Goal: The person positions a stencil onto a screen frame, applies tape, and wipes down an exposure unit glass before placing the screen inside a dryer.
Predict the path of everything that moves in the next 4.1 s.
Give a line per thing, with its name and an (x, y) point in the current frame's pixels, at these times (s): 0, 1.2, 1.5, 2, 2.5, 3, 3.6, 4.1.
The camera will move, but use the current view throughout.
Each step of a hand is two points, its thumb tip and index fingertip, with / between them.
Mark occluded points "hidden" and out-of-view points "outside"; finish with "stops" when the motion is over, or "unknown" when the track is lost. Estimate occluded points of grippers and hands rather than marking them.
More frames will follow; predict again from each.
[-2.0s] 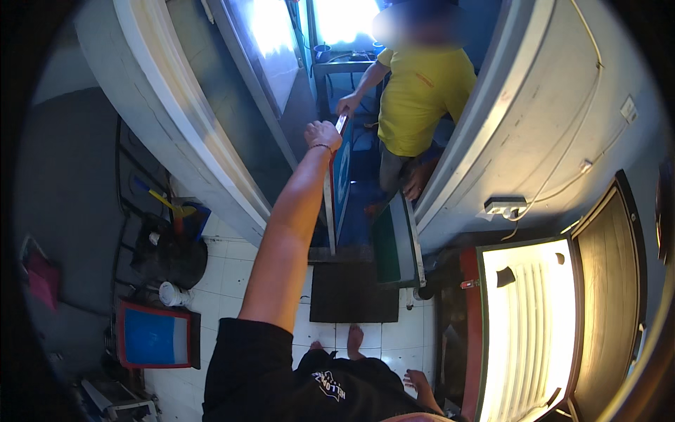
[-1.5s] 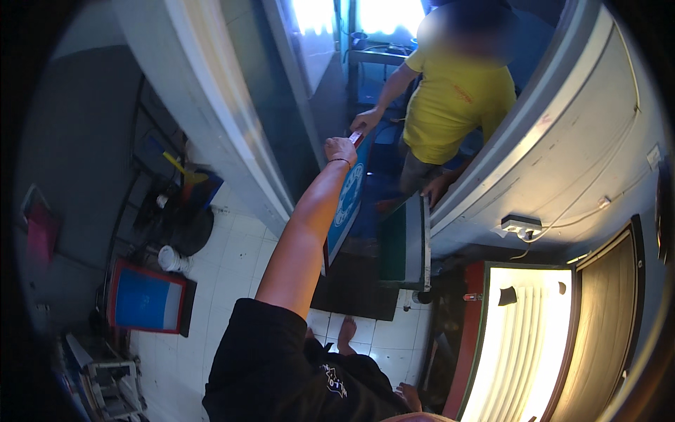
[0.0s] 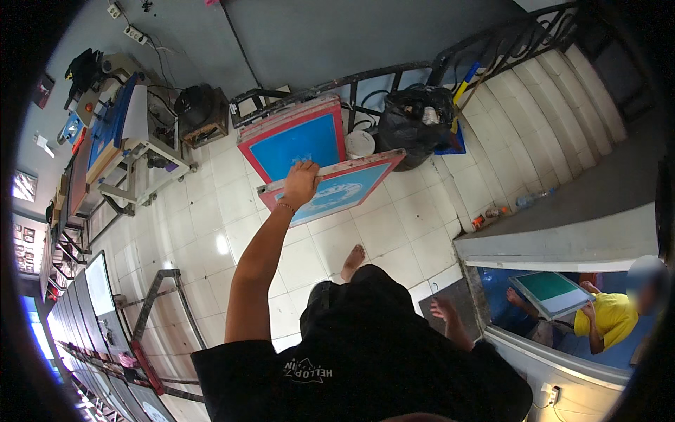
red-framed blue screen with round design: (333, 191) (297, 138) (302, 138) (311, 149) stops
left hand: (320, 179)/(318, 172) (279, 140)/(278, 136) (280, 139)/(279, 135) (321, 173)/(331, 167) unknown
right hand: (435, 297)/(432, 300) (375, 274)/(376, 279) (364, 281)/(365, 286) (337, 312)/(338, 313) (290, 372)/(288, 370) (270, 371)/(269, 363) outside outside

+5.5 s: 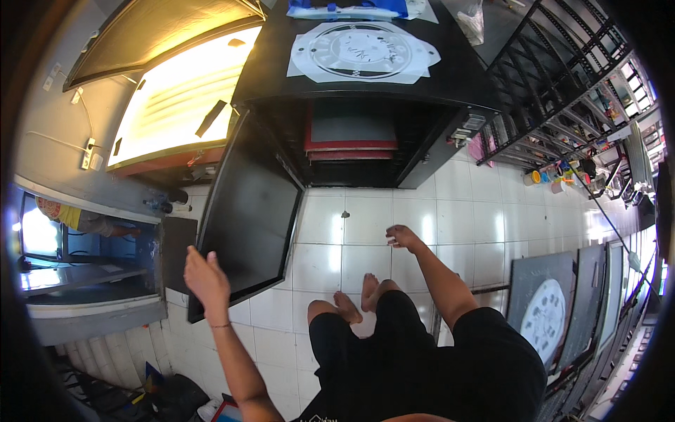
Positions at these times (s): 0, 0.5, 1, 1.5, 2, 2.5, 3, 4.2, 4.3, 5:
black dryer cabinet door: (248, 216) (216, 186) (212, 177) (213, 178) (231, 190) (234, 211) (239, 243) (347, 198) (349, 185) (383, 147)
red-framed green coated screen: (351, 124) (348, 130) (351, 124) (350, 131) (350, 157) (352, 212) (363, 306) (461, 320) (463, 316) (471, 302)
left hand: (211, 255)/(191, 248) (149, 223)/(138, 216) (135, 219)/(126, 210) (138, 223)/(127, 215) (176, 228)/(160, 218) (190, 240)/(168, 226) (200, 281)/(178, 262) (364, 209)/(357, 190) (355, 181)/(348, 171) (359, 120)/(353, 118)
right hand: (389, 232)/(386, 232) (360, 148)/(359, 150) (362, 137)/(359, 140) (356, 148)/(354, 148) (362, 203)/(359, 203) (364, 260)/(362, 259) (388, 339)/(385, 337) (472, 332)/(478, 331) (474, 332)/(480, 332) (457, 321)/(460, 323)

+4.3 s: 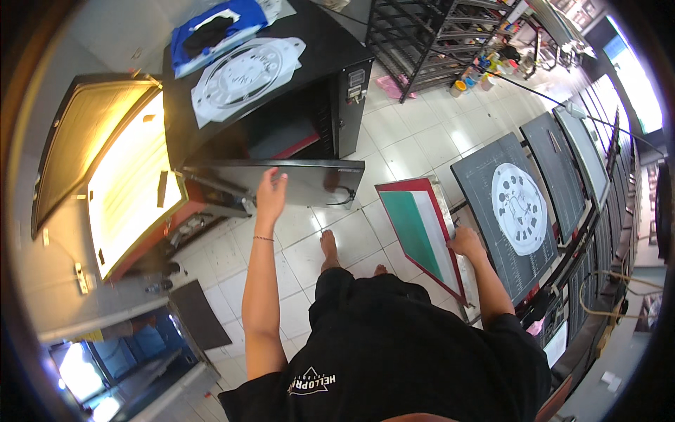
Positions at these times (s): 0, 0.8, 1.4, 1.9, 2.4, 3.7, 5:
black dryer cabinet door: (283, 181) (293, 140) (293, 140) (293, 140) (293, 140) (293, 140) hidden
red-framed green coated screen: (420, 232) (411, 225) (432, 232) (554, 228) (632, 224) hidden (168, 192)
left hand: (285, 176)/(278, 171) (269, 129)/(265, 130) (272, 125)/(266, 127) (382, 110)/(383, 101) (514, 82)/(518, 95) unknown
right hand: (453, 242)/(459, 240) (432, 240)/(437, 241) (460, 243)/(468, 249) unknown

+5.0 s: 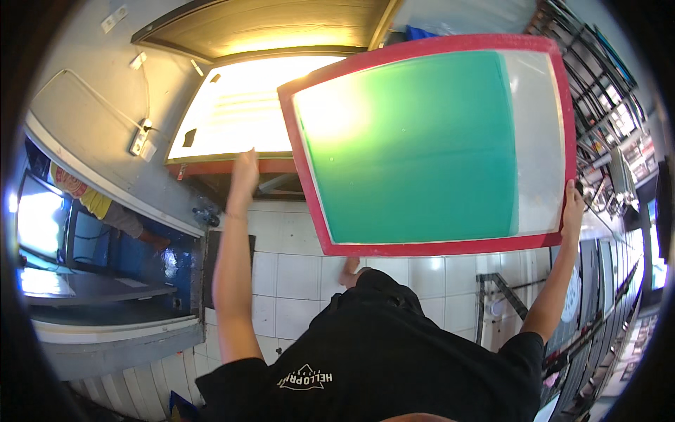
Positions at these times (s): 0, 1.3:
red-framed green coated screen: (432, 146) (269, 104)
left hand: (256, 140)/(263, 141) (203, 122)/(204, 129)
right hand: (571, 184)/(564, 191) (345, 111)/(348, 127)

